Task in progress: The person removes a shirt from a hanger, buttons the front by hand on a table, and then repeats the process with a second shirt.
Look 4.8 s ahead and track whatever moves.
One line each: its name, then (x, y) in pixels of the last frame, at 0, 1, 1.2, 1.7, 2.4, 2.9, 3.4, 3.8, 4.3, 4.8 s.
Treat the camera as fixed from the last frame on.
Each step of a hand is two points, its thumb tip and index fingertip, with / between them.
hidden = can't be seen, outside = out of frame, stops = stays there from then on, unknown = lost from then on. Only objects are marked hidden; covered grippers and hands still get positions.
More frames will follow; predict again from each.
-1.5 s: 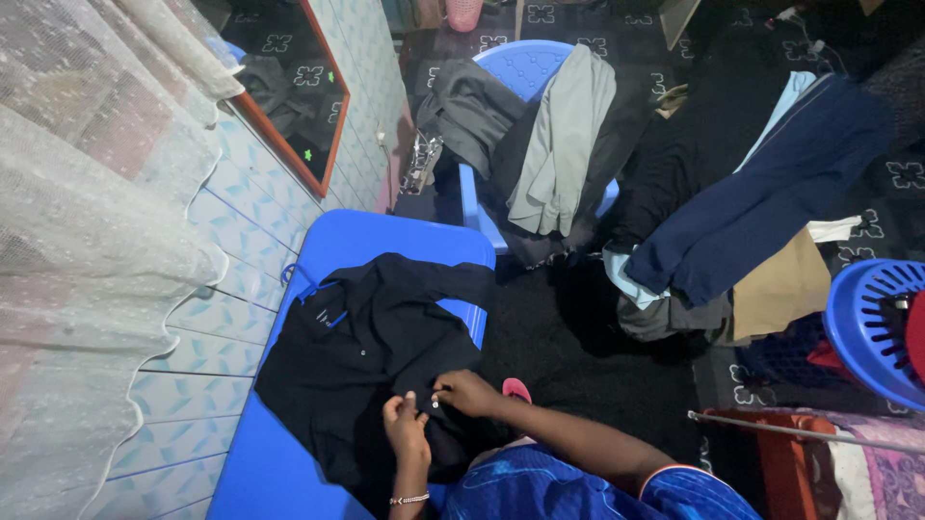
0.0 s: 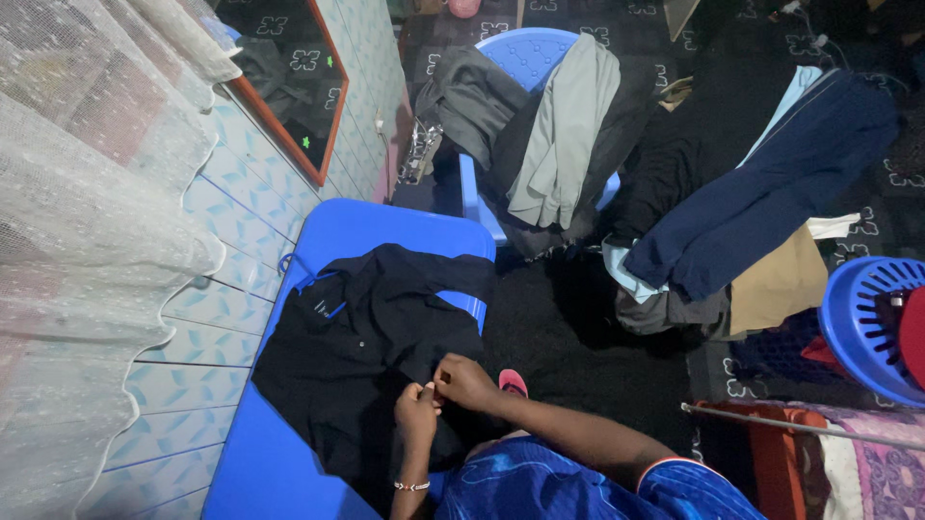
black button-up shirt: (370, 358) (372, 360) (371, 360) (371, 359) (370, 358) (372, 357) (371, 360) (373, 367) (381, 379) (391, 390)
blue plastic hanger: (314, 287) (314, 287) (314, 287) (314, 287) (314, 287) (314, 287) (314, 287) (314, 287) (343, 295) (369, 315)
left hand: (431, 382)/(432, 398) (425, 383)/(425, 382) (442, 392)/(441, 391) (424, 383)/(426, 379) (449, 386)/(436, 368) (431, 372)/(422, 363) (468, 392)/(459, 385) (479, 414)/(479, 403) (492, 424)/(498, 424) (420, 401)/(401, 382)
right hand: (437, 382)/(441, 380) (434, 382)/(435, 373) (433, 372)/(440, 367) (433, 373)/(438, 378) (453, 382)/(447, 372) (502, 426)/(490, 428) (481, 381)/(471, 359) (444, 386)/(441, 349) (453, 394)/(432, 376) (483, 412)/(477, 399)

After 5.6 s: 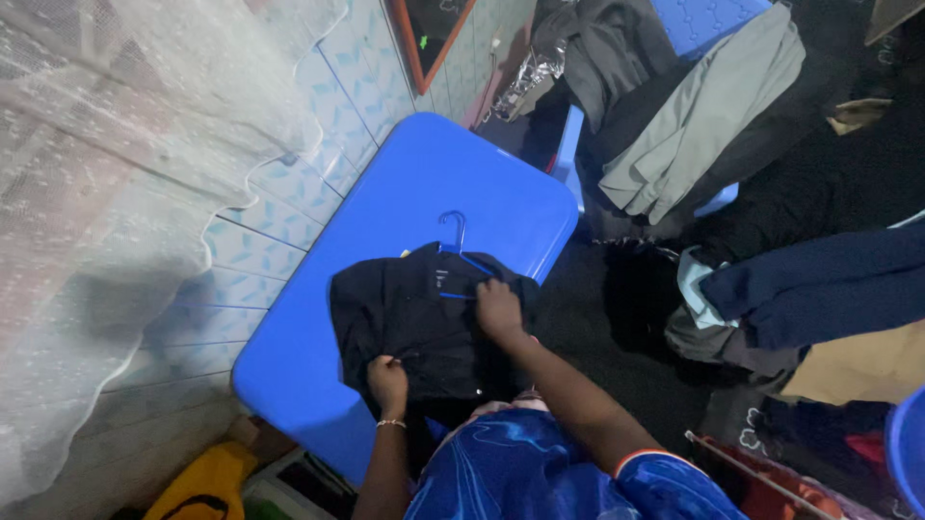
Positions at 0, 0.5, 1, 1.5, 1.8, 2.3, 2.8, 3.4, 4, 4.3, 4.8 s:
black button-up shirt: (426, 332) (433, 351) (438, 358) (435, 365) (430, 374) (435, 383) (447, 399) (513, 384) (587, 335) (632, 340) (648, 399)
blue plastic hanger: (460, 266) (489, 293) (488, 309) (478, 335) (476, 342) (461, 342) (519, 353) (600, 363) (776, 354) (807, 411) outside
left hand: (398, 354)/(392, 352) (371, 362)/(365, 361) (417, 342)/(392, 321) (422, 335)/(417, 323) (417, 339)/(414, 328) (407, 339)/(403, 338) (455, 360)/(444, 359) (511, 348)/(499, 357) (577, 320)/(582, 319) (613, 340)/(627, 326) (638, 385)/(659, 388)
right hand: (482, 304)/(480, 291) (528, 314)/(534, 285) (531, 328)/(532, 304) (541, 351)/(543, 332) (550, 366)/(550, 348) (558, 384)/(540, 366) (612, 351)/(603, 320) (666, 383)/(657, 387) (766, 427)/(747, 427) (745, 463)/(736, 455) outside

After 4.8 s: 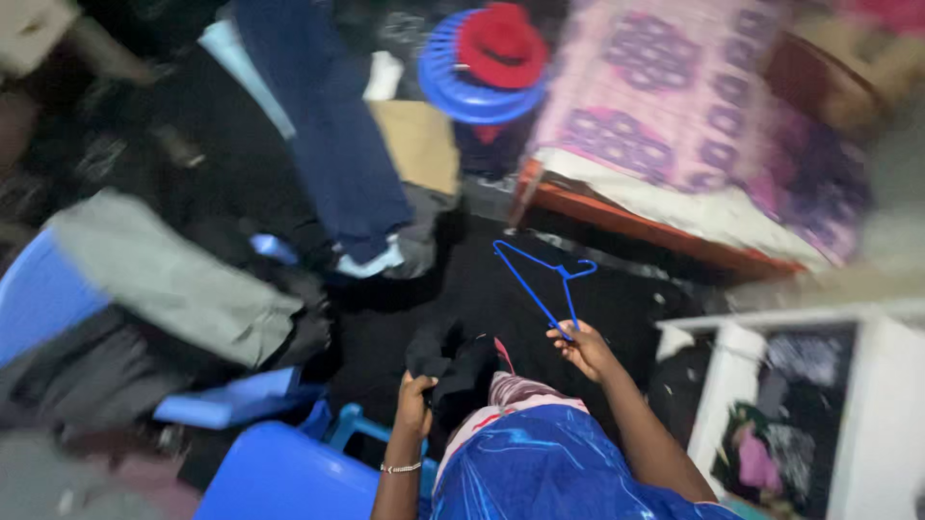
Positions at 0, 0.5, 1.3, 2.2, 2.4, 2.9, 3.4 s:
black button-up shirt: (448, 373) (516, 340) (595, 283) (552, 323) (519, 340) (452, 388) (395, 406)
blue plastic hanger: (545, 285) (682, 297) (885, 143) hidden hidden hidden hidden
left hand: (435, 387)/(438, 359) (509, 313)/(513, 305) (586, 261)/(582, 268) (556, 323)/(549, 321) (498, 345)/(489, 340) (413, 410)/(410, 388) (370, 417)/(364, 421)
right hand: (565, 325)/(557, 325) (665, 326)/(657, 322) (810, 212)/(799, 211) (554, 309)/(539, 306) (527, 313)/(525, 308) (463, 358)/(445, 349) (416, 369)/(395, 364)

